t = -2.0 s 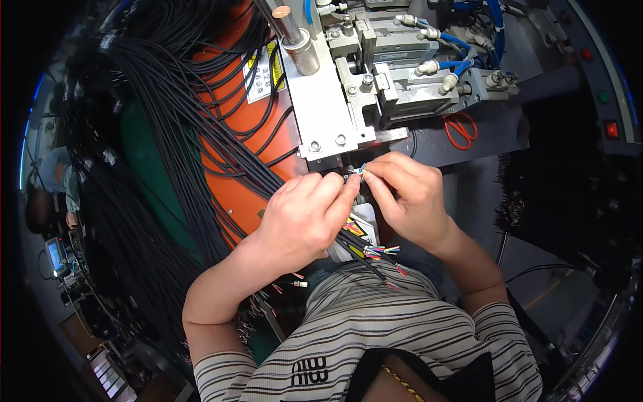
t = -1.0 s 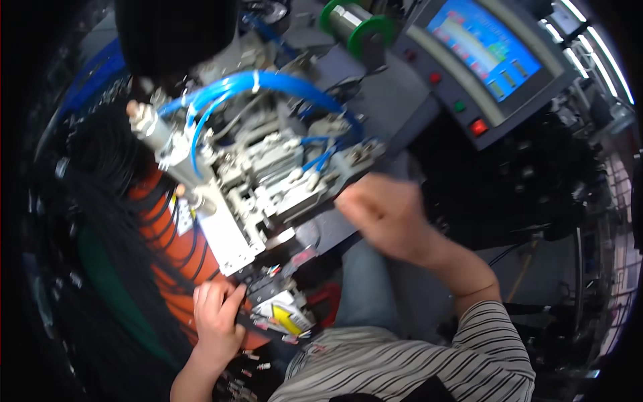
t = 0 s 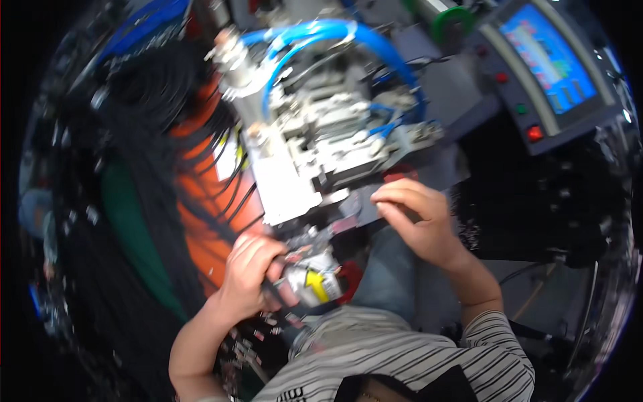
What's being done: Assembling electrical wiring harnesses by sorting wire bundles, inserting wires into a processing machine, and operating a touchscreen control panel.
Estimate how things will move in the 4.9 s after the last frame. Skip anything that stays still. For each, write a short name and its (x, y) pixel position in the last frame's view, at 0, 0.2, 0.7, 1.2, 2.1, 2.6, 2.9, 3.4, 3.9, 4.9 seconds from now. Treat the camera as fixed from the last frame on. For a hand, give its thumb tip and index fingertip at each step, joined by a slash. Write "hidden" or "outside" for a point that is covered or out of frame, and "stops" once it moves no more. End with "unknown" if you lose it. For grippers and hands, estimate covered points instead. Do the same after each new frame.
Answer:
bundle of black cables with colored wire ends: (221, 231) (221, 239) (228, 231) (235, 243) (232, 236) (233, 244) (236, 246) (239, 245) (224, 236) (228, 232)
left hand: (285, 274)/(284, 251) (297, 264)/(291, 251) (296, 272)/(297, 255) (305, 262)/(302, 255) (306, 256)/(296, 262) (301, 270)/(305, 252) (301, 273)/(308, 234) (302, 260)/(310, 232) (274, 264)/(288, 239) (301, 249)/(297, 238)
right hand: (382, 207)/(374, 194) (318, 260)/(305, 222) (317, 245)/(296, 243) (313, 235)/(305, 237) (320, 237)/(308, 234) (319, 239)/(325, 237) (324, 237)/(330, 234) (322, 234)/(326, 229) (322, 228)/(323, 225) (319, 233)/(306, 231)

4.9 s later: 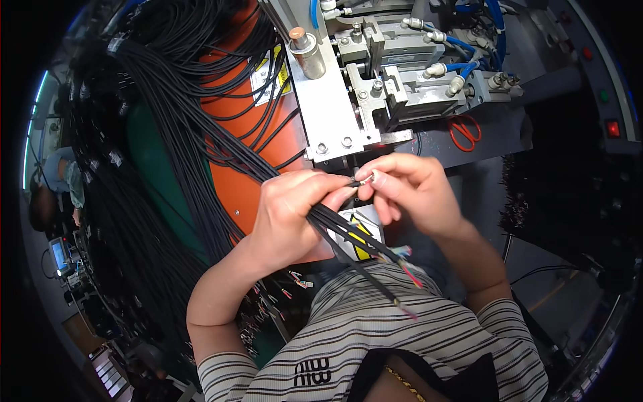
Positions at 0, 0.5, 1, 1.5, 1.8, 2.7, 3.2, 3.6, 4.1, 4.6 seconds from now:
bundle of black cables with colored wire ends: (259, 169) (270, 170) (267, 170) (265, 170) (265, 169) (265, 168) (262, 179) (266, 179) stops
left hand: (346, 196)/(343, 182) (347, 202)/(361, 177) (353, 188)/(349, 186) (353, 189)/(354, 185) (356, 190)/(352, 185) (354, 198)/(348, 193) (335, 212)/(351, 177) (338, 202)/(351, 179) (340, 214)/(361, 178) (343, 208)/(359, 176)
right hand: (371, 179)/(355, 175) (384, 168)/(369, 168) (361, 191)/(359, 161) (376, 184)/(355, 172) (375, 180)/(360, 171) (373, 187)/(368, 184) (373, 180)/(378, 177) (373, 181)/(378, 178) (376, 181)/(377, 176) (374, 174)/(376, 167)

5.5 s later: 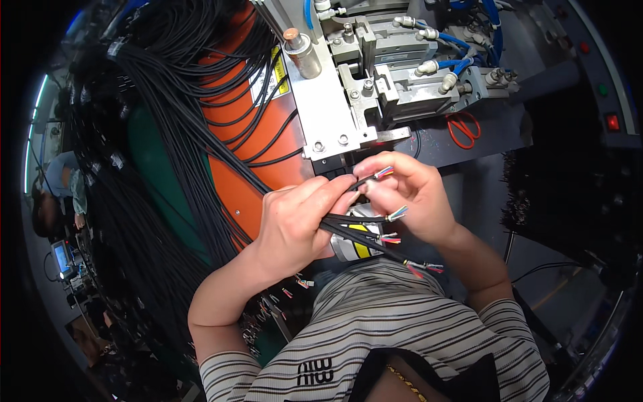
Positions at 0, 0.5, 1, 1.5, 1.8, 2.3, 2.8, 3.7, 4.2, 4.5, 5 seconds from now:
left hand: (348, 203)/(349, 183) (356, 200)/(355, 185) (357, 206)/(359, 190) (350, 205)/(344, 196) (348, 209)/(348, 190) (350, 194)/(347, 188) (351, 195)/(347, 189) (348, 208)/(343, 210) (339, 209)/(348, 186) (330, 218)/(351, 174) (337, 220)/(357, 179)
right hand: (369, 190)/(356, 176) (380, 172)/(365, 174) (363, 188)/(359, 177) (376, 183)/(359, 167) (376, 184)/(354, 179) (370, 190)/(357, 188) (369, 187)/(360, 180) (371, 186)/(359, 181) (370, 181)/(378, 179) (375, 181)/(379, 178) (375, 177)/(375, 174)

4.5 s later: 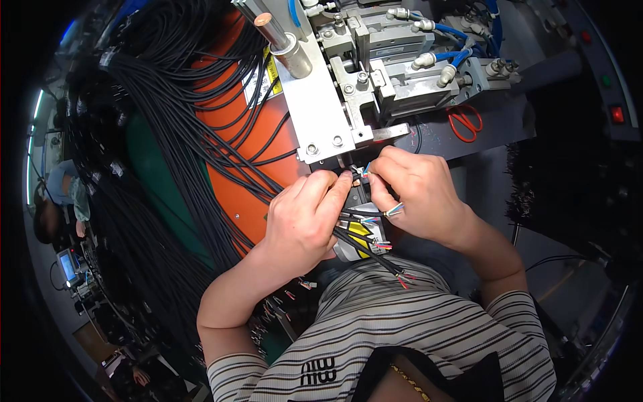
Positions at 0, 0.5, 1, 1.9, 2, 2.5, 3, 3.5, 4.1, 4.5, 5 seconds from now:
bundle of black cables with colored wire ends: (263, 187) (264, 187) (268, 190) (248, 190) (245, 198) (256, 188) (265, 181) (263, 188) (267, 184) (272, 183) (268, 187)
left hand: (330, 218)/(349, 173) (337, 220)/(356, 178) (341, 213)/(357, 179) (307, 208)/(321, 182) (307, 206)/(316, 177) (341, 203)/(340, 186) (343, 204)/(346, 188) (352, 216)/(348, 199) (355, 216)/(350, 199) (357, 210)/(357, 190) (348, 204)/(347, 198)
right hand: (375, 179)/(379, 175) (374, 175)/(375, 171) (376, 182)/(375, 175) (382, 165)/(379, 155) (382, 189)/(372, 165) (370, 187)/(359, 168) (383, 166)/(357, 172) (376, 178)/(378, 190) (378, 165)/(365, 183) (366, 192)/(363, 183) (380, 179)/(353, 175)

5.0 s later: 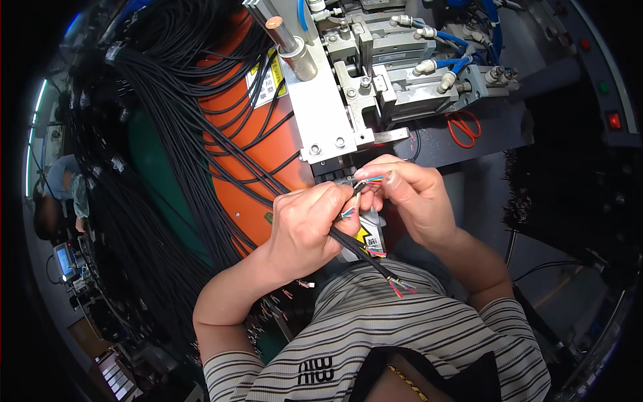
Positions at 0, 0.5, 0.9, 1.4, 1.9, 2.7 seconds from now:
left hand: (349, 205)/(348, 199) (354, 207)/(351, 200) (354, 205)/(353, 193) (328, 217)/(352, 174) (333, 214)/(356, 179) (346, 207)/(361, 167)
right hand: (380, 181)/(355, 177) (373, 184)/(358, 175) (372, 184)/(371, 181) (375, 180)/(378, 177) (373, 180)/(375, 175) (377, 163)/(376, 158)

